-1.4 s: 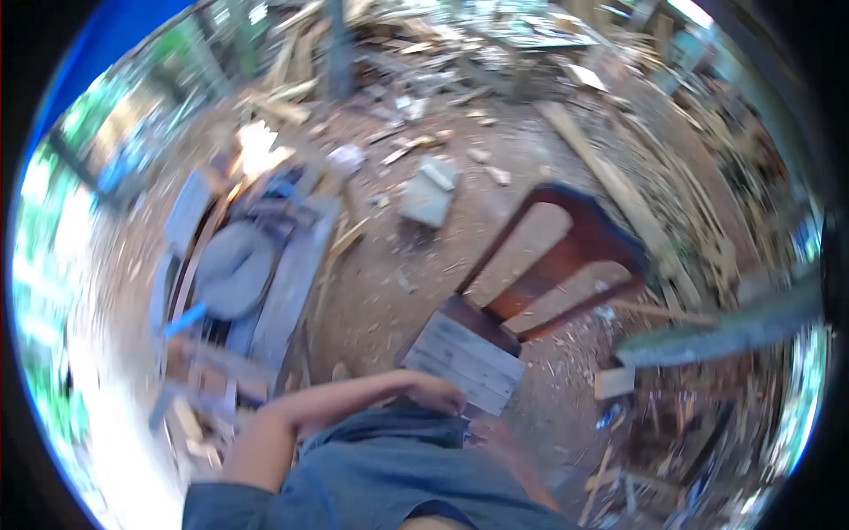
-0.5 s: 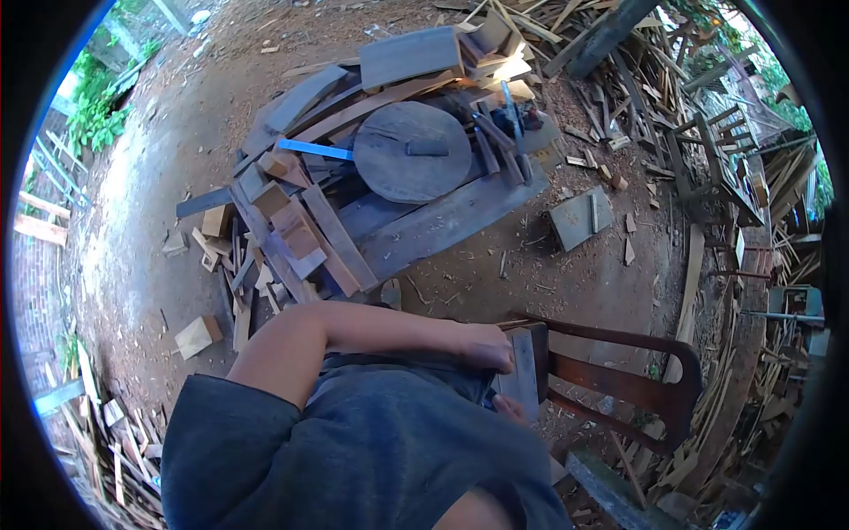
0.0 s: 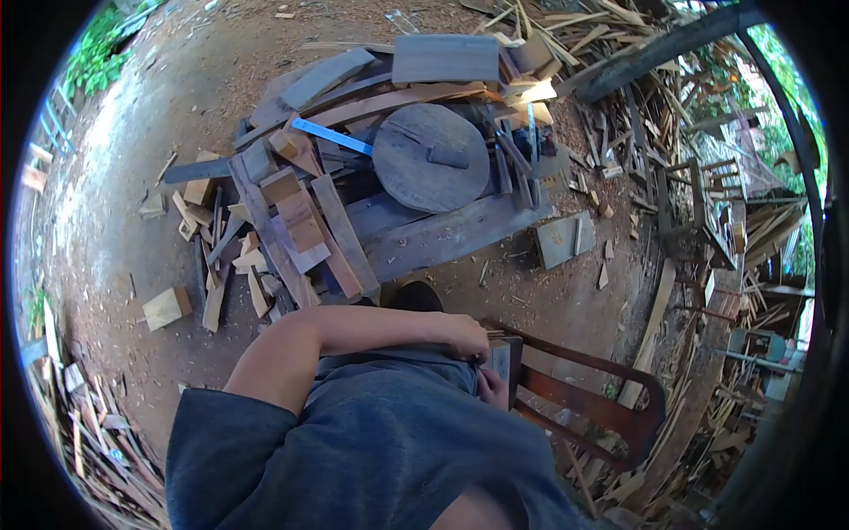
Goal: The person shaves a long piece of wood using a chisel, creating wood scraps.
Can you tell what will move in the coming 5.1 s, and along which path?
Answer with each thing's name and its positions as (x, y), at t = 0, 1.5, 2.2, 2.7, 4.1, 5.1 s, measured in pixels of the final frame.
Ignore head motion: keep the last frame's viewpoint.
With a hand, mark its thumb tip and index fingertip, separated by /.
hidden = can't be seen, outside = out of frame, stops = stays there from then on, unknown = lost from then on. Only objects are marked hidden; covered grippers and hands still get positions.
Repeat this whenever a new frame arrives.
left hand: (466, 360)/(472, 361) (450, 303)/(440, 305) (410, 354)/(407, 362) (385, 352)/(373, 341) (469, 319)/(466, 305) (470, 308)/(468, 291)
right hand: (479, 373)/(480, 370) (551, 265)/(545, 254) (528, 250)/(527, 251) (492, 245)/(482, 243) (511, 230)/(501, 226) (493, 220)/(484, 219)

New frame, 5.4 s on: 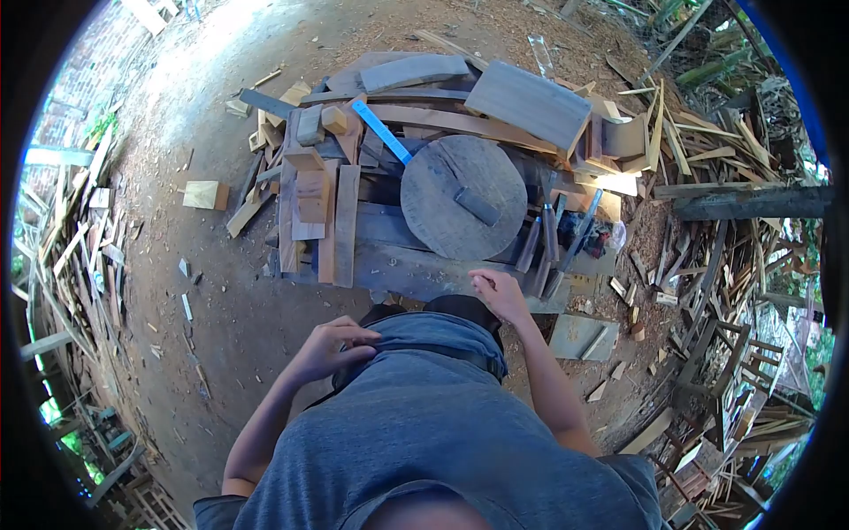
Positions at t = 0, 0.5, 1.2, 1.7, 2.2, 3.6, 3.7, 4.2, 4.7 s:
left hand: (369, 354)/(375, 342) (310, 393)/(312, 386) (352, 409)/(356, 403) (381, 421)/(385, 415) (377, 416)/(378, 412) (339, 425)/(343, 422) (321, 420)/(325, 416) (285, 389)/(289, 384) (246, 323)/(246, 314)
right hand: (478, 280)/(473, 274) (482, 272)/(478, 265) (456, 256)/(452, 243) (479, 222)/(488, 196) (465, 330)/(465, 328) (310, 320)/(310, 315) (314, 319)/(314, 314) (340, 248)/(328, 239) (297, 175)/(298, 161)

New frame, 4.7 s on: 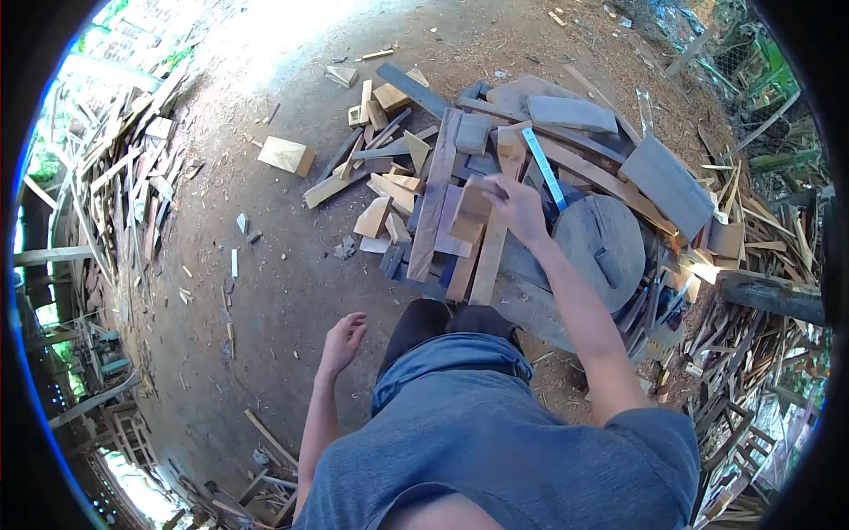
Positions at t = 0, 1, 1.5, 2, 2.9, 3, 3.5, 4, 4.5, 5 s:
flat rectangular wooden slat: (491, 254) (488, 252) (525, 288) (591, 286) (549, 278) (557, 277) (598, 284) (557, 259) (584, 269) (581, 281)
small dark sharpening stone: (609, 268) (609, 268) (609, 268) (609, 268) (620, 273) (622, 278) (635, 285) (661, 289) stops
left hand: (362, 326)/(362, 315) (444, 242)/(433, 217) (470, 222)/(449, 191) (447, 241)/(433, 218) (545, 321)/(537, 308) (549, 320)/(542, 306) (578, 311)/(576, 303) (539, 287)/(542, 287) (560, 288)/(565, 294) (552, 296)/(561, 305)
right hand: (488, 195)/(491, 181) (469, 270)/(502, 254) (531, 303)/(518, 302) (589, 301)/(589, 300) (614, 274)/(621, 263) (630, 281)/(628, 272) (646, 287)/(639, 277) (648, 301)/(663, 290) (652, 308)/(664, 300) (655, 307)/(636, 300)

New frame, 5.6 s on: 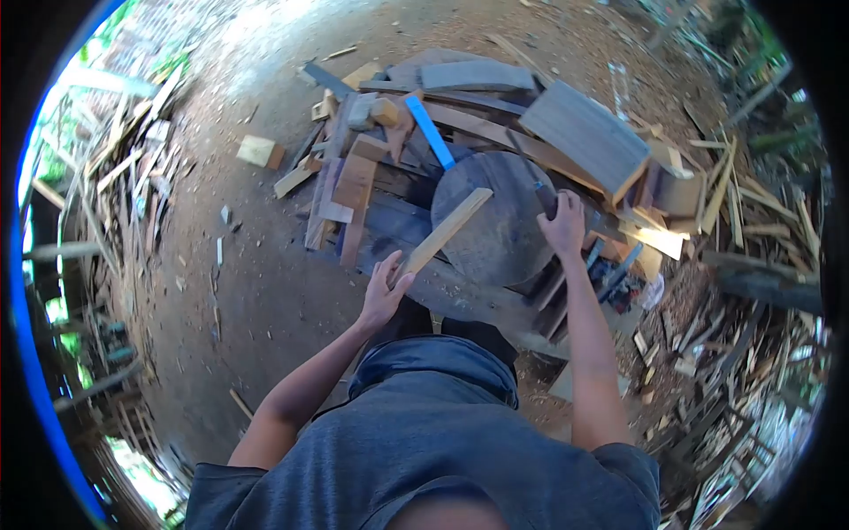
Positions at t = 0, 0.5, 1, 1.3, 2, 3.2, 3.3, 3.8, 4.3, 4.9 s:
flat rectangular wooden slat: (442, 236) (406, 277) (399, 271) (388, 276) (351, 294) (381, 282) (388, 279) (403, 277) (417, 235) (409, 228)
wide chisel with dark wooden handle: (541, 189) (524, 174) (493, 236) (460, 235) stops
try square with blue blade: (430, 131) (430, 131) (430, 131) (430, 131) (402, 142) (435, 114) stops
round gray wooden disc: (494, 219) (494, 219) (494, 219) (494, 219) (494, 219) (494, 219) (491, 228) (475, 225) (468, 225) (449, 211)
left hand: (411, 276)/(398, 253) (387, 325)/(381, 313) (383, 321)/(381, 310) (373, 328)/(370, 317) (347, 342)/(342, 333) (367, 334)/(363, 322) (372, 330)/(367, 317) (395, 329)/(399, 321) (425, 281)/(426, 274) (414, 276)/(417, 270)
right hand: (545, 210)/(560, 196) (532, 205)/(543, 189) (499, 258)/(512, 242) (425, 173)/(437, 137) (411, 172)/(421, 160) (464, 145)/(467, 135) (496, 168)/(506, 150) (509, 190)/(523, 171) (517, 232)/(531, 225) (478, 229)/(497, 204)

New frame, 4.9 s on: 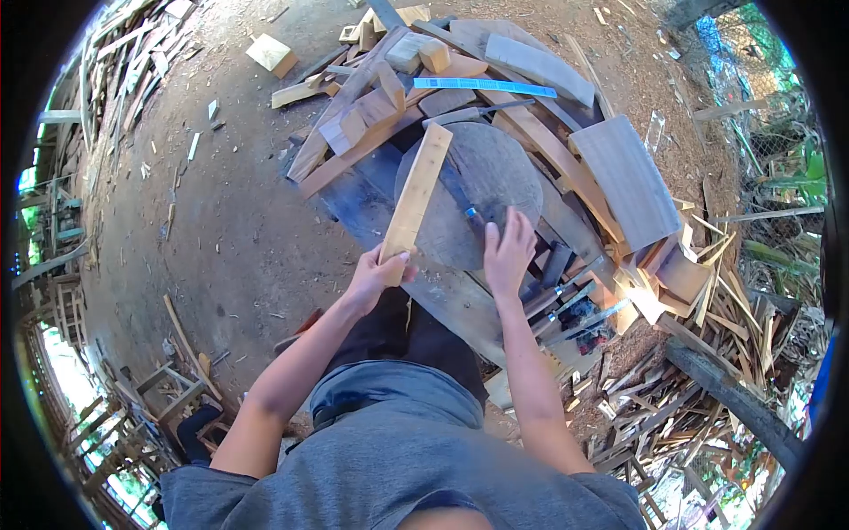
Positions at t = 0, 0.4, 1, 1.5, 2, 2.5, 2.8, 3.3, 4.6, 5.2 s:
flat rectangular wooden slat: (415, 199) (370, 208) (392, 145) (379, 161) stops
wide chisel with dark wooden handle: (472, 213) (459, 215) (453, 214) (461, 210) (454, 194) (440, 178) (453, 177) (457, 182) (467, 179) (465, 182)
wide wood offcut with curved edge: hidden hidden (313, 126) (313, 126) (313, 126) (313, 126) (313, 126) (312, 124) (311, 155) (316, 150)
left hand: (405, 254)/(408, 248) (347, 264)/(336, 243) (366, 207)/(368, 176) (346, 269)/(347, 242) (306, 203)/(304, 183) (267, 131)/(267, 126) (277, 143)/(280, 138) (297, 130)/(295, 133) (299, 172)/(302, 173) (312, 167)/(317, 166)
right hand: (489, 228)/(519, 210) (473, 240)/(488, 213) (471, 239)/(485, 214) (472, 239)/(488, 211) (469, 233)/(486, 205) (452, 222)/(482, 204) (465, 218)/(492, 208) (470, 217)/(497, 209) stops

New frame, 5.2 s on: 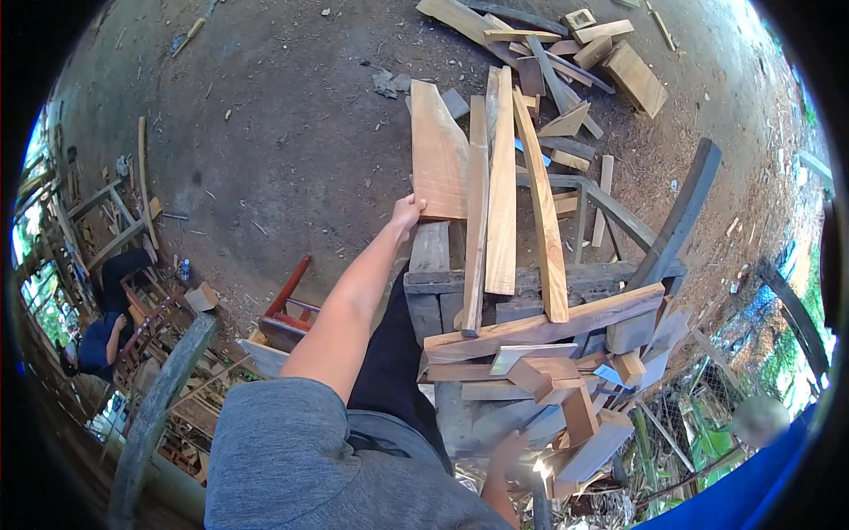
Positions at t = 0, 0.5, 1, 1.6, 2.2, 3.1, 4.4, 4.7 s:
narrow brown wood strip: (475, 216) (475, 216) (475, 216) (470, 211) (459, 203) (460, 203) (467, 169) (467, 169)
long curved pale wood piece: (543, 205) (543, 205) (543, 205) (543, 205) (543, 205) (543, 205) (488, 288) (470, 349)
left hand: (425, 200)/(429, 196) (463, 189)/(453, 161) (520, 212)/(502, 175) (496, 217)/(467, 205) (468, 198)/(471, 219) (463, 215)/(463, 221) (468, 354)/(482, 319) (456, 390)/(472, 380)

